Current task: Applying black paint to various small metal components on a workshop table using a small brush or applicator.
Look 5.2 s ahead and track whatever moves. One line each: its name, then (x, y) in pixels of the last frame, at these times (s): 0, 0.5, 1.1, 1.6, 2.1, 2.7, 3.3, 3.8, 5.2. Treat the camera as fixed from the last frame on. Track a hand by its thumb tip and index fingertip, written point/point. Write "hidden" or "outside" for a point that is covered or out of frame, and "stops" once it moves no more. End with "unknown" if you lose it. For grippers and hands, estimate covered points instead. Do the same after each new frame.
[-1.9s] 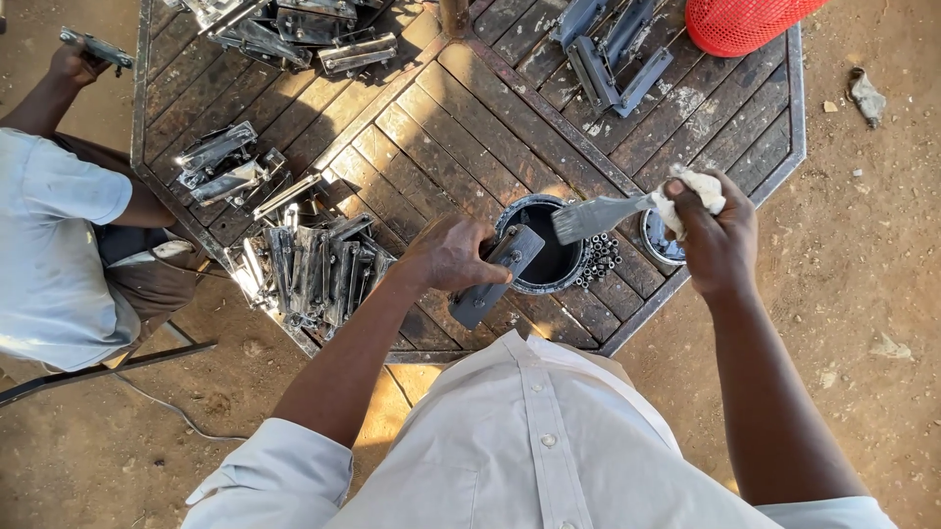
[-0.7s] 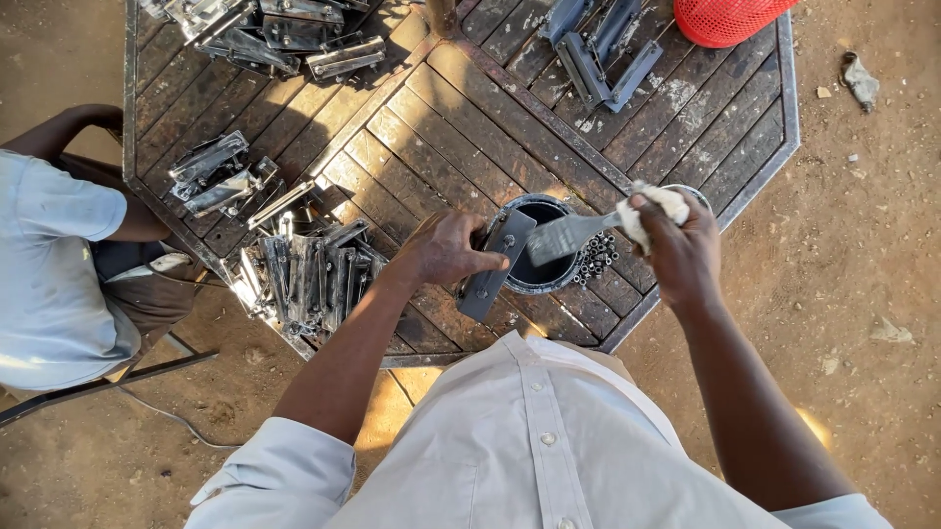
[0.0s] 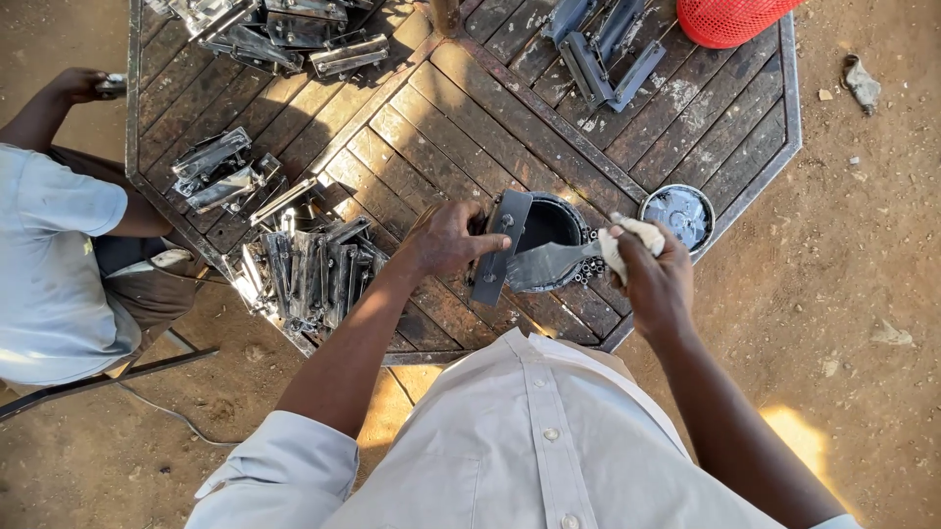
paint brush: (559, 263) (561, 247) (561, 225) (565, 242) (560, 240) (556, 219) (565, 224) (567, 249) (628, 218)
white rag: (629, 242) (642, 240) (642, 242) (638, 262) (637, 261) (615, 248) (634, 249) (652, 262) (736, 189)
grey metal bracket with bolts: (500, 247) (500, 243) (492, 221) (479, 197) (460, 187) (470, 194) (474, 199) (478, 199) (552, 288)
left hand: (511, 235)/(481, 212) (510, 225)/(485, 226) (498, 205)/(475, 220) (476, 190)/(462, 208) (455, 184)/(445, 209) (469, 189)/(451, 209) (474, 199)/(454, 213) (480, 199)/(459, 214) (570, 287)/(537, 266)
right hand: (619, 232)/(617, 239) (632, 223)/(628, 233) (637, 224)/(632, 233) (628, 245)/(633, 253) (630, 246)/(634, 255) (596, 238)/(616, 245) (609, 238)/(632, 249) (636, 250)/(649, 260) (708, 179)/(711, 182)

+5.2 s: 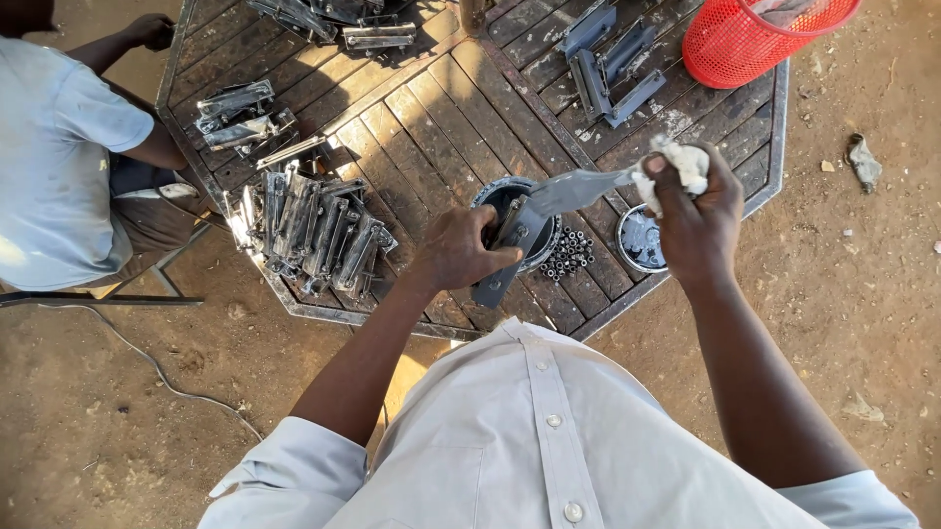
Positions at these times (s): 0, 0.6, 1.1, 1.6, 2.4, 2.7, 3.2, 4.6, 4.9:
paint brush: (581, 188) (562, 211) (598, 204) (571, 189) (568, 208) (596, 195) (591, 205) (594, 217) (589, 208)
white rag: (675, 172) (643, 186) (680, 180) (653, 167) (631, 191) (668, 182) (662, 199) (663, 184) (654, 179)
grey metal bracket with bolts: (509, 251) (512, 262) (527, 229) (534, 236) (538, 238) (533, 236) (524, 229) stops
left hand: (523, 249)/(499, 232) (526, 264)/(508, 234) (525, 261)/(504, 229) (497, 254)/(509, 230) (502, 246)/(507, 234) stops
right hand: (651, 159)/(656, 164) (623, 181)/(628, 180) (662, 171)/(667, 176) (641, 157)/(637, 161) (616, 183)/(629, 187) (656, 172)/(666, 179) (650, 183)/(657, 199) (648, 172)/(655, 188) (639, 169)/(647, 184)

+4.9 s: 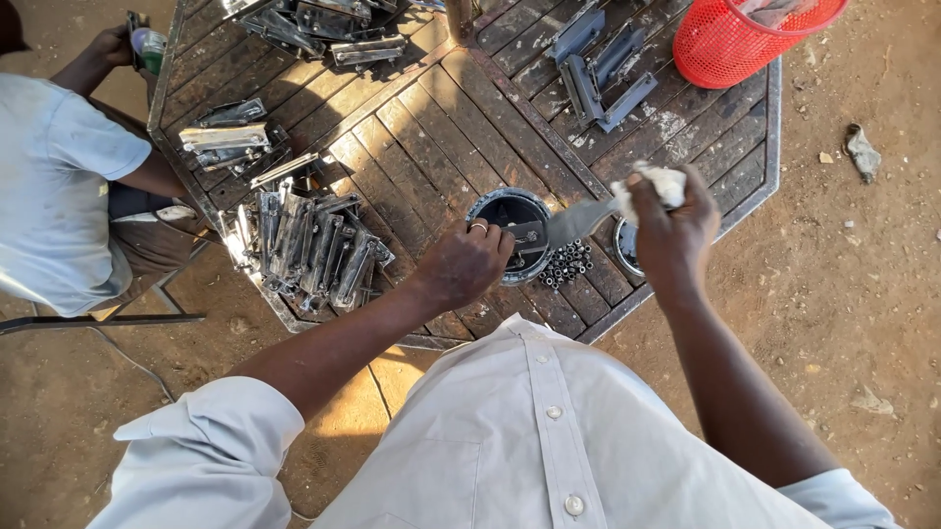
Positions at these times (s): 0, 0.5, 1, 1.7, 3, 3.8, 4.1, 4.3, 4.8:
paint brush: (585, 220) (585, 234) (585, 232) (631, 190) (573, 226) (568, 227) (546, 233) (561, 213) (564, 237)
white rag: (650, 190) (659, 235) (660, 244) (709, 225) (680, 216) (672, 222) (646, 219) (675, 211) (666, 241)
grey metal bracket with bolts: (525, 238) (516, 239) (511, 233) (481, 227) (487, 243) (479, 234) (478, 227) (475, 222) (448, 177)
left hand: (496, 256)/(491, 241) (496, 275)/(488, 241) (500, 267)/(486, 228) (453, 207)/(466, 209) (455, 225)/(474, 221) (446, 217)/(468, 207) (443, 211)/(467, 199) (439, 207)/(463, 194) (406, 173)/(428, 162)
right hand: (634, 179)/(642, 195) (656, 227)/(660, 237) (668, 237)/(660, 244) (717, 216)/(694, 221) (666, 205)/(665, 209) (662, 212)/(661, 217) (636, 214)/(634, 207) (664, 209)/(660, 200) (651, 233)/(647, 223)

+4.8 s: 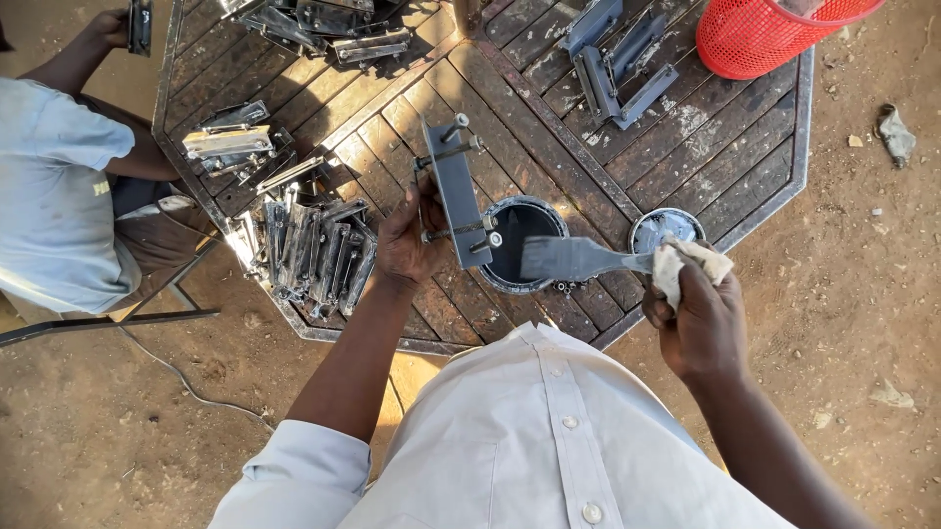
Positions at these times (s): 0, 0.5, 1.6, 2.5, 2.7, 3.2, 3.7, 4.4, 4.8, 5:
paint brush: (579, 260) (590, 241) (634, 225) (652, 221) (658, 212) (668, 177) (544, 246) (532, 246) stops
white rag: (688, 267) (689, 257) (718, 252) (734, 251) (743, 243) (784, 197) (571, 237) (571, 245) (582, 242) (580, 238)
grey metal bracket with bolts: (457, 193) (492, 128) (545, 78) stops
grey metal bracket with bolts: (637, 44) (637, 44) (637, 44) (662, 13) (624, 57) (552, 181) (460, 271) (445, 293) (447, 299) (454, 299)
left hand: (413, 192)/(436, 180) (498, 119)/(477, 136) (624, 51)/(610, 42) (644, 41)/outside (610, 89)/(614, 38) (535, 190)/(557, 175) (446, 286)/(462, 265) (430, 308)/(450, 297) (440, 320)/(453, 307) (456, 311)/(444, 307)
right hand: (672, 258)/(668, 248) (678, 249)/(674, 239) (709, 242)/(705, 247) (728, 243)/(720, 245) (734, 236)/(726, 242) (769, 186)/(759, 181) (556, 236)/(572, 233) (557, 240)/(573, 239) (568, 236)/(586, 242) (569, 232)/(585, 239)

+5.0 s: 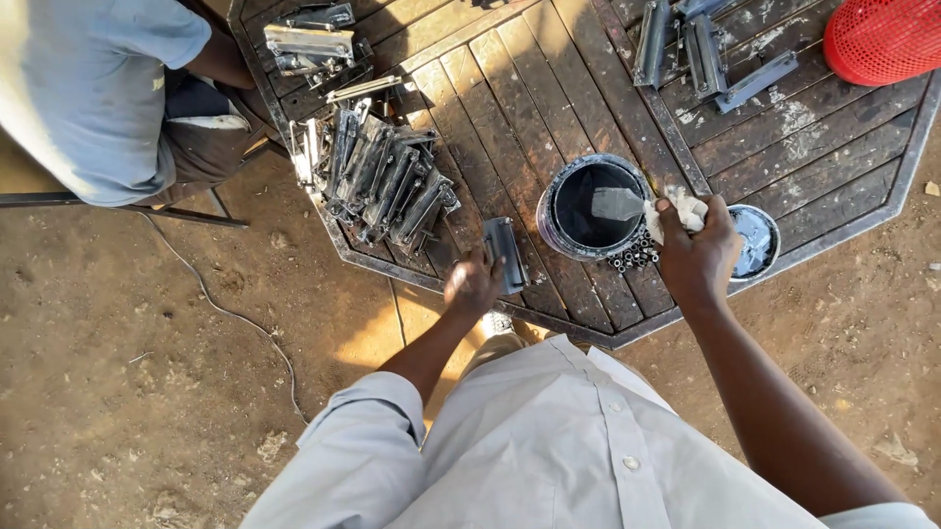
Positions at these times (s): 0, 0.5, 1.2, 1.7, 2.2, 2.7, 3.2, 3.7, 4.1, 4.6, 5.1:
paint brush: (623, 204) (625, 201) (625, 206) (619, 201) (617, 194) (610, 241) (640, 208) (614, 202) (659, 178) (638, 164) (656, 155)
white rag: (676, 212) (677, 205) (645, 199) (626, 201) (634, 213) (632, 258) (660, 240) (690, 209) (744, 201) (708, 182) (735, 176)
grey metal bracket with bolts: (504, 256) (495, 239) (496, 250) (479, 241) (486, 223) (517, 197) (551, 178) (570, 167) stops
left hand: (504, 268)/(493, 262) (528, 255)/(511, 253) (501, 265)/(489, 264) (485, 255)/(474, 254) (485, 252)/(476, 244) (508, 229)/(501, 217) (537, 216)/(535, 196) (555, 202)/(548, 189) (562, 196)/(554, 184) stops
right hand: (668, 203)/(681, 214) (665, 196)/(681, 206) (630, 199)/(642, 202) (617, 200)/(633, 202) (634, 213)/(644, 210) (644, 265)/(633, 248) (655, 239)/(656, 219) (682, 208)/(684, 205) (731, 193)/(733, 192) (700, 169)/(698, 174) (729, 160)/(730, 166)

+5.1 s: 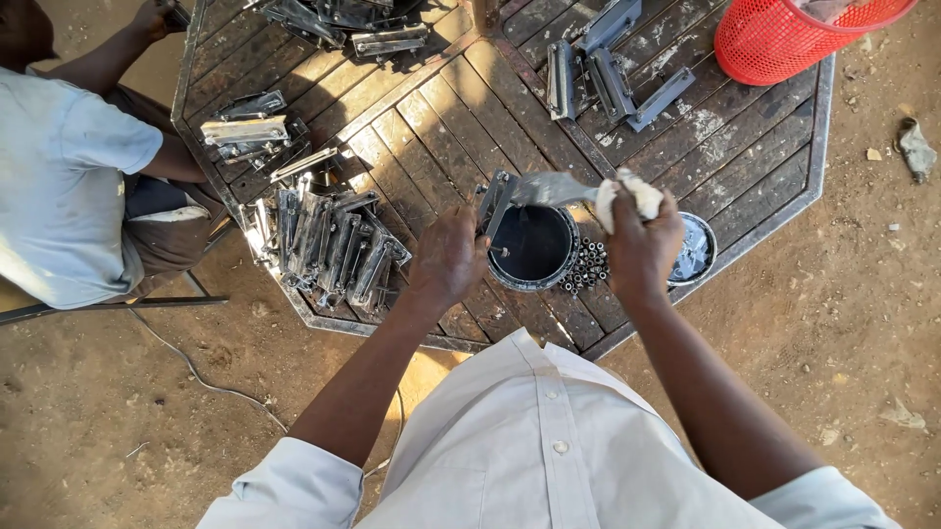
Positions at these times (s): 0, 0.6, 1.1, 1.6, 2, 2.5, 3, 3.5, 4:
paint brush: (556, 190) (558, 159) (531, 228) (540, 215) (575, 203) (557, 223) (529, 244) (552, 231) (532, 242)
white rag: (628, 198) (632, 166) (602, 187) (619, 189) (659, 206) (632, 250) (589, 267) (599, 267) (590, 275)
grey metal bracket with bolts: (494, 207) (505, 219) (518, 250) (516, 247) (516, 238) (490, 233) (488, 204) (487, 188) (488, 185)
left hand: (485, 239)/(477, 229) (482, 253)/(483, 242) (479, 279)/(487, 273) (474, 275)/(481, 269) (478, 277)/(489, 262) (497, 239)/(485, 234) (495, 208)/(484, 205) (499, 183)/(490, 189) (496, 180)/(493, 191)
right hand: (618, 185)/(623, 189) (618, 155)/(623, 161) (589, 195)/(594, 186) (600, 195)/(603, 179) (645, 195)/(643, 201) (623, 238)/(623, 240) (577, 265)/(582, 255) (585, 258)/(597, 256) (585, 270)/(588, 263)

